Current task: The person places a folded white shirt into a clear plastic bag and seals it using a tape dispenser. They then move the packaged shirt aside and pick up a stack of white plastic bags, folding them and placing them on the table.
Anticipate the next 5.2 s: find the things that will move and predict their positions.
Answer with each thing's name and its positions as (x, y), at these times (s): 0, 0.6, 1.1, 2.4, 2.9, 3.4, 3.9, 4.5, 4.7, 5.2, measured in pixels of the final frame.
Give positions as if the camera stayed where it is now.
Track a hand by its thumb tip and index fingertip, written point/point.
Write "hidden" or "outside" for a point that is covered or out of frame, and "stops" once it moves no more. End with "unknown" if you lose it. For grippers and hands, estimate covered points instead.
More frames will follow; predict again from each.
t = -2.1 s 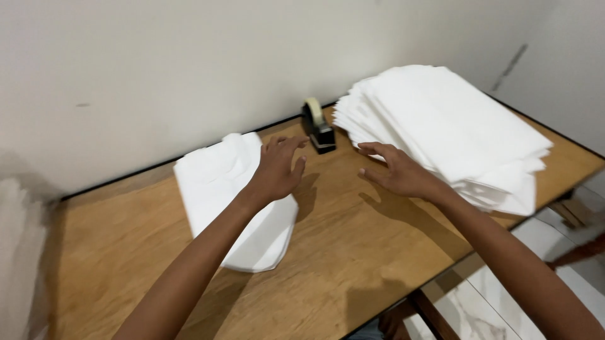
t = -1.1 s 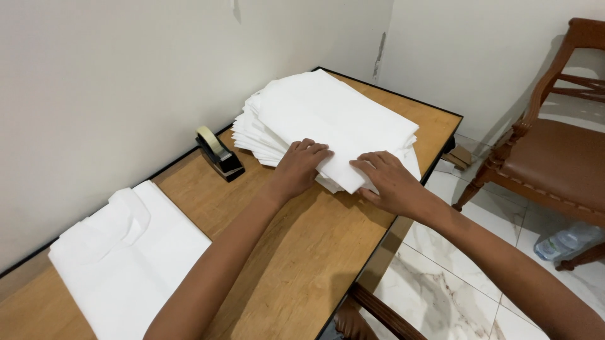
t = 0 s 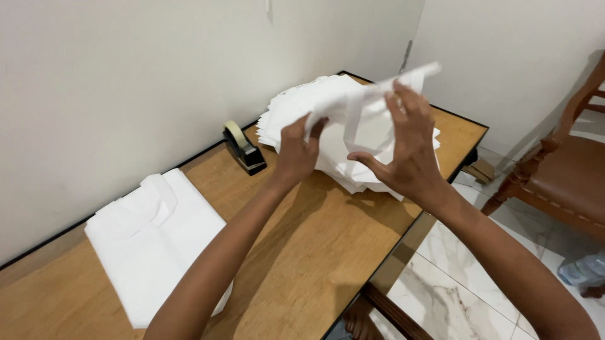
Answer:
white fabric tote bag: (364, 118) (191, 114) (155, 231) (157, 256) (157, 257) (159, 255) (159, 247) stops
white fabric tote bag: hidden (295, 149) (295, 149) (295, 149) (295, 149) (295, 149) (295, 149) (295, 149) (295, 149) (365, 131)
left hand: (324, 119)/(330, 120) (89, 129)/(110, 131) (55, 229)/(37, 216) (121, 323)/(111, 306) (121, 325)/(108, 303) (129, 325)/(111, 303) (134, 282)/(126, 259) (290, 169)/(297, 145) (318, 170)/(327, 141) (315, 171)/(341, 149)
right hand: (346, 154)/(386, 92) (260, 139)/(273, 99) (191, 204)/(191, 176) (223, 254)/(214, 223) (230, 253)/(216, 225) (235, 250)/(222, 225) (241, 235)/(228, 212) (344, 184)/(331, 157) (369, 190)/(358, 162) (380, 197)/(379, 165)

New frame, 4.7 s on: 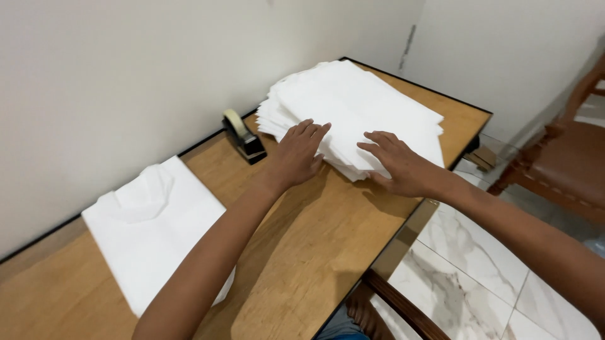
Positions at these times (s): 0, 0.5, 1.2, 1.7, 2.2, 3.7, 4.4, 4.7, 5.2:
white fabric tote bag: (357, 118) (358, 118) (340, 125) (269, 128) (173, 193) (165, 243) stops
left hand: (320, 157)/(328, 127) (317, 159)/(342, 136) (292, 114)/(288, 86) (163, 132)/(153, 122) (80, 159)/(33, 129) (141, 302)/(122, 281) (149, 327)/(115, 287) (143, 324)/(113, 291) (145, 319)/(115, 288)
right hand: (372, 177)/(360, 148) (383, 184)/(382, 152) (398, 161)/(377, 140) (349, 142)/(328, 134) (234, 194)/(231, 197) (226, 236)/(209, 226) (231, 248)/(219, 227) (231, 244)/(218, 226) (233, 243)/(221, 224)

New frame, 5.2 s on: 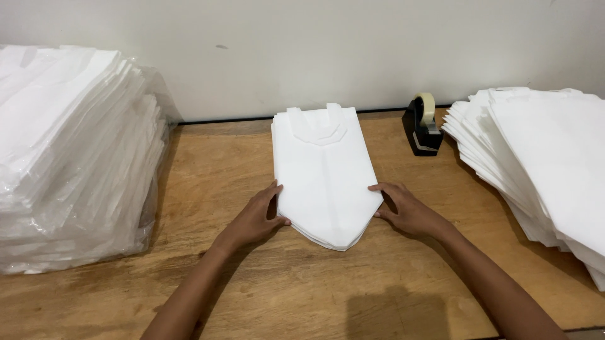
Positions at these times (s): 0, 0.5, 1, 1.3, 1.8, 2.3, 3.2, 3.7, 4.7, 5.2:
white fabric tote bag: (560, 161) (560, 161) (560, 161) (560, 161) (563, 174) (564, 184) (496, 131) (368, 131) (328, 178) (325, 177)
left hand: (291, 222)/(280, 186) (303, 172)/(297, 150) (439, 149)/(453, 125) (502, 168)/(539, 152) (505, 193)/(553, 186) (509, 197)/(527, 198) (411, 94)/(408, 75) (348, 77)/(338, 43) (306, 177)/(292, 147) (290, 192)/(274, 173)
right hand: (376, 213)/(372, 190) (408, 197)/(410, 166) (525, 206)/(538, 171) (591, 234)/outside (567, 258)/(596, 220) (599, 274)/(576, 236) outside (439, 166)/(425, 161) (354, 205)/(366, 199) (367, 198)/(373, 181)

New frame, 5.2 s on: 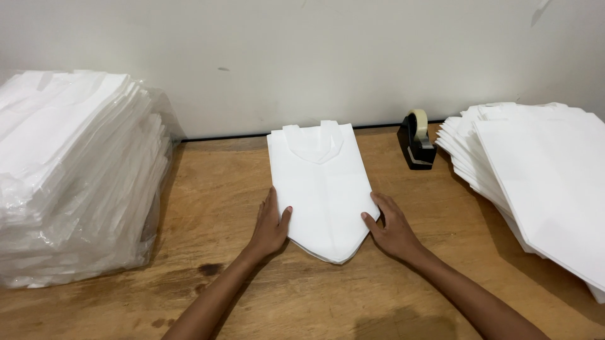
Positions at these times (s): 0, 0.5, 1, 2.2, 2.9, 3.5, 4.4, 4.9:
white fabric tote bag: (555, 189) (555, 189) (555, 189) (555, 189) (560, 194) (402, 113) (330, 188) (330, 192)
left hand: (290, 206)/(274, 188) (289, 208)/(278, 187) (304, 185)/(295, 159) (489, 193)/(520, 169) (494, 152)/(508, 152) (396, 95)/(417, 90) (322, 184)/(328, 163) (291, 214)/(283, 187)
right hand: (364, 212)/(370, 195) (368, 212)/(375, 194) (380, 213)/(388, 189) (520, 247)/(546, 217) (545, 245)/(541, 210) (458, 168)/(450, 146) (360, 200)/(365, 193) (370, 201)/(375, 183)

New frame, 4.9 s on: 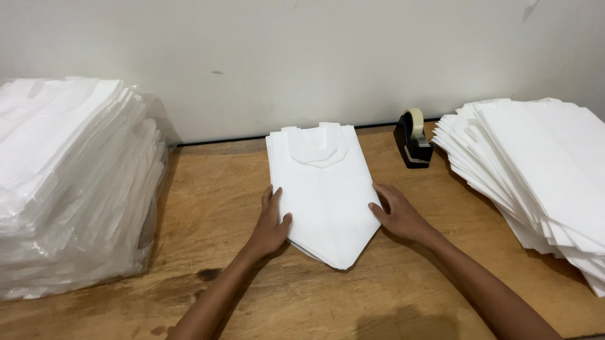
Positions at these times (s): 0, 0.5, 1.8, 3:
white fabric tote bag: (327, 194) (323, 193) (324, 180) (324, 180)
white fabric tote bag: (553, 165) (553, 165) (553, 165) (550, 117)
left hand: (289, 216)/(280, 190) (287, 214)/(279, 191) (512, 183)/(546, 158) (495, 127)/(461, 93)
right hand: (368, 201)/(372, 183) (369, 202)/(370, 186) (564, 201)/(591, 183) (557, 193)/(558, 159)

